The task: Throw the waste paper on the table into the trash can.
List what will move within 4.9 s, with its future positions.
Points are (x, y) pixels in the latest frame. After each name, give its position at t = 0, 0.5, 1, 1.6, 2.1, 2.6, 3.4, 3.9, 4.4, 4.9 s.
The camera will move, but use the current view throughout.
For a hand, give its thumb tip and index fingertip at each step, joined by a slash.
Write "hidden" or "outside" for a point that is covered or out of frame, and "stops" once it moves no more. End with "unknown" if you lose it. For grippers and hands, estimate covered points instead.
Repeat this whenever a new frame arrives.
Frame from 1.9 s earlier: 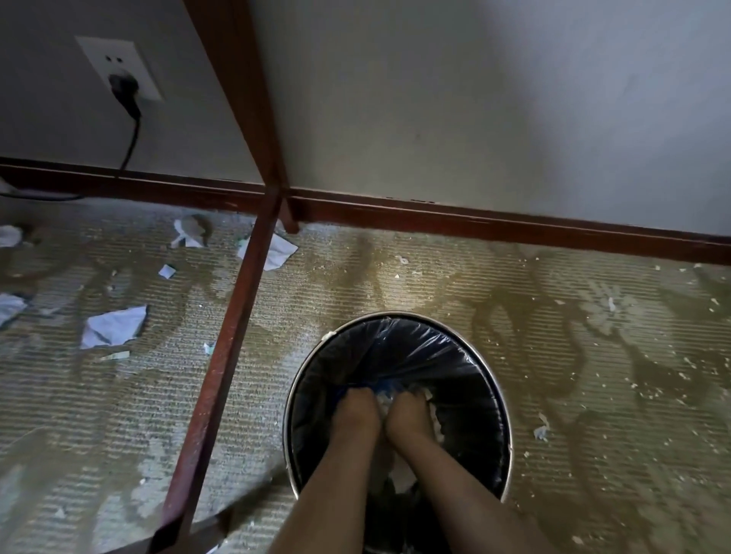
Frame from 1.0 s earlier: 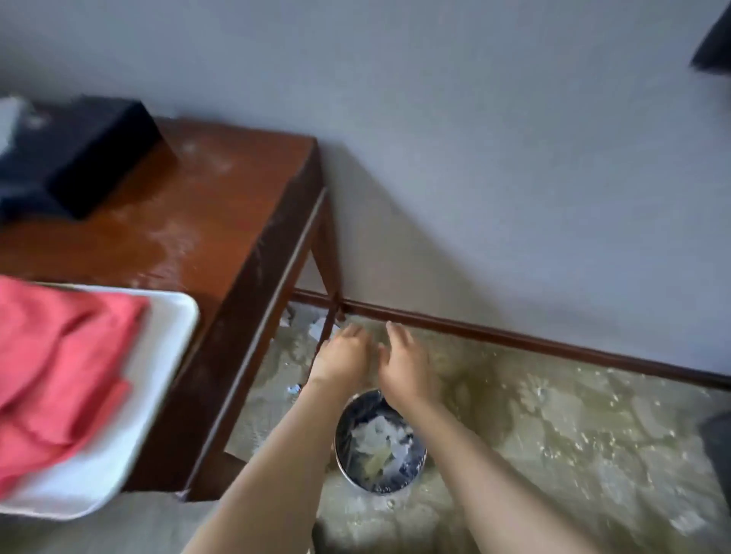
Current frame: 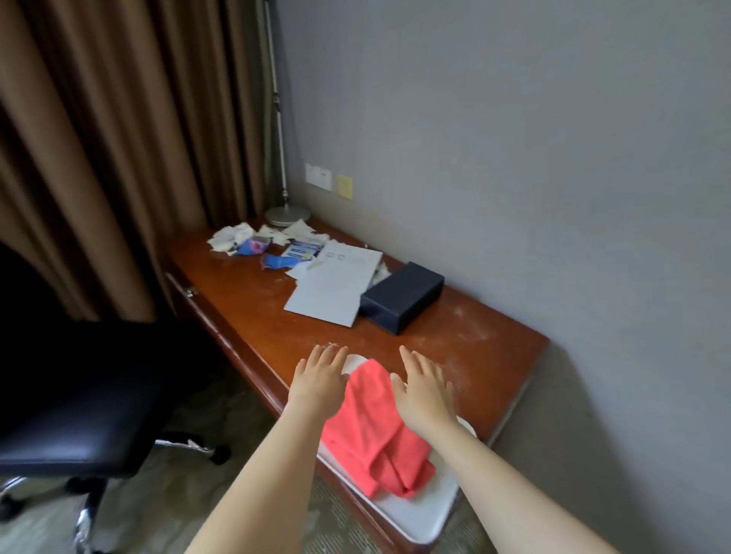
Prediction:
crumpled white tissue and blue wrappers: (238, 240) (238, 240) (238, 240) (238, 240) (238, 240) (238, 240) (253, 239) (260, 239) (278, 240) (280, 261)
left hand: (347, 367)/(347, 339) (223, 334)/(226, 307) (194, 312)/(196, 291) (192, 283)/(194, 267) (177, 263)/(181, 252) (208, 249)/(206, 238) (258, 239)/(261, 234) (256, 233)/(263, 228) (253, 261)/(259, 259) (272, 260)/(278, 258)
right hand: (394, 370)/(402, 342) (282, 331)/(295, 310) (253, 303)/(266, 287) (252, 275)/(264, 264) (230, 257)/(243, 249) (249, 245)/(262, 240) (258, 234)/(260, 231) (262, 228)/(263, 229) (279, 233)/(283, 235) (279, 254)/(283, 256)

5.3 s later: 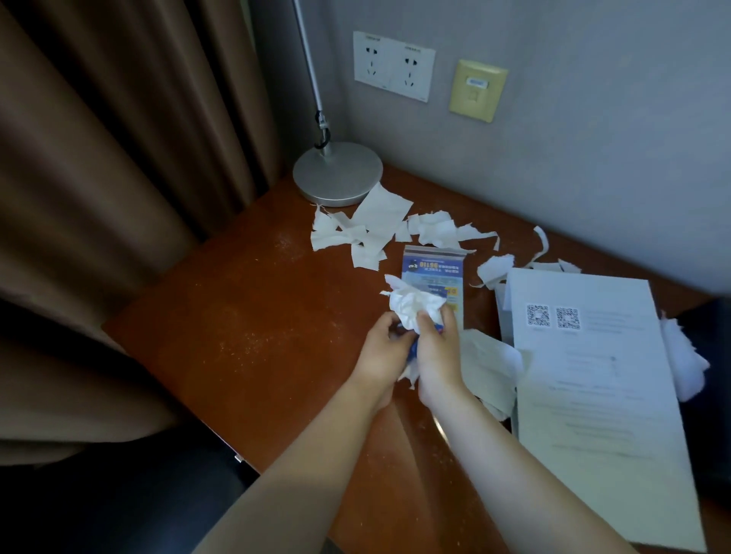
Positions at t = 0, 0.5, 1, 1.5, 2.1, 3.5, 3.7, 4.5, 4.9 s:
crumpled white tissue and blue wrappers: (416, 314) (439, 440) outside outside outside outside outside outside outside
left hand: (419, 331)/(421, 317) (457, 431)/(456, 401) outside outside outside outside outside outside outside
right hand: (416, 314)/(418, 291) (450, 422)/(434, 411) outside outside outside outside outside outside outside

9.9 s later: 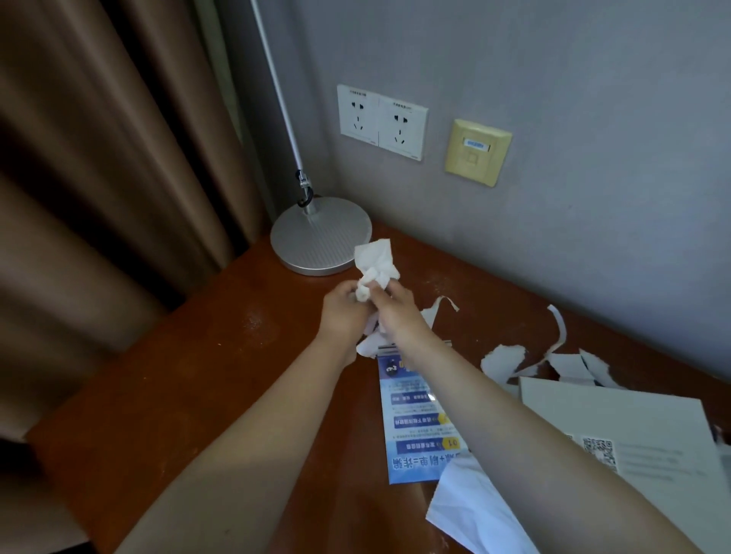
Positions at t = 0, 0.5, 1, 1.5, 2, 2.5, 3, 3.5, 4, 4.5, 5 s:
bunch of torn white paper scraps: (375, 281) (381, 302) (379, 326) (375, 309) (406, 358) (493, 451) outside outside hidden hidden hidden
left hand: (376, 300)/(378, 292) (360, 314)/(371, 308) (362, 360)/(374, 323) (373, 317)/(370, 294) (414, 413)/(417, 389) (492, 456)/(491, 483) outside outside unknown
right hand: (367, 281)/(365, 282) (384, 296)/(391, 274) (391, 334)/(392, 306) (363, 295)/(356, 307) (410, 344)/(408, 350) (510, 435)/(504, 428) outside outside unknown

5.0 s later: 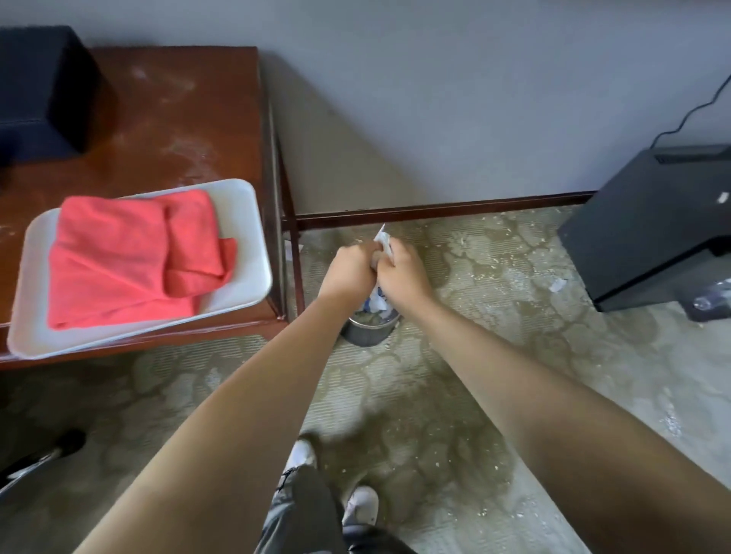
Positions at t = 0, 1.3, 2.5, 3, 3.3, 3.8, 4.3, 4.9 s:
bunch of torn white paper scraps: (382, 246) (375, 288) (374, 301) (374, 301) (374, 301) hidden hidden hidden
left hand: (366, 264)/(376, 267) (371, 294)/(372, 295) (364, 251)/(360, 240) (328, 159)/(317, 150) (226, 137)/(210, 113) outside outside outside
right hand: (378, 252)/(374, 248) (378, 290)/(373, 292) (375, 250)/(372, 246) (346, 159)/(331, 137) (264, 113)/(240, 83) (2, 209)/outside outside outside

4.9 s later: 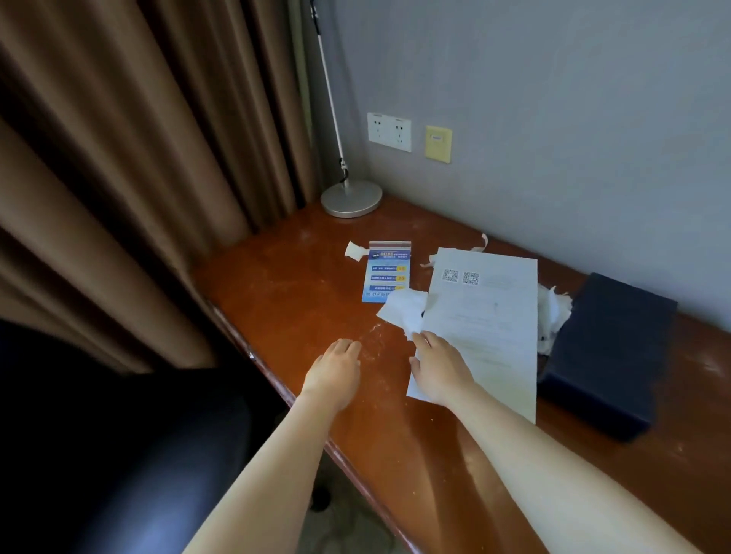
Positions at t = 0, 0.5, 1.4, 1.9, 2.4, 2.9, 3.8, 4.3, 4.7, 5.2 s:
white tissue with torn paper strips: (403, 311) (403, 311) (458, 234) (480, 248) (472, 254) (454, 255) (496, 263) (485, 234) (471, 230) (457, 266)
left hand: (356, 353)/(356, 330) (350, 292)/(356, 278) (363, 255)/(368, 246) (418, 226)/(431, 220) (451, 271)/(472, 251) (452, 254)/(458, 254) (488, 263)/(497, 262) (480, 235)/(484, 231) (465, 227)/(469, 226) (451, 265)/(458, 258)
right hand: (411, 352)/(411, 328) (413, 328)/(420, 293) (474, 237)/(477, 234) (496, 258)/(494, 261) (474, 258)/(470, 248) (454, 261)/(455, 250) (495, 259)/(498, 267) (483, 235)/(483, 233) (465, 229)/(469, 227) (457, 266)/(457, 264)

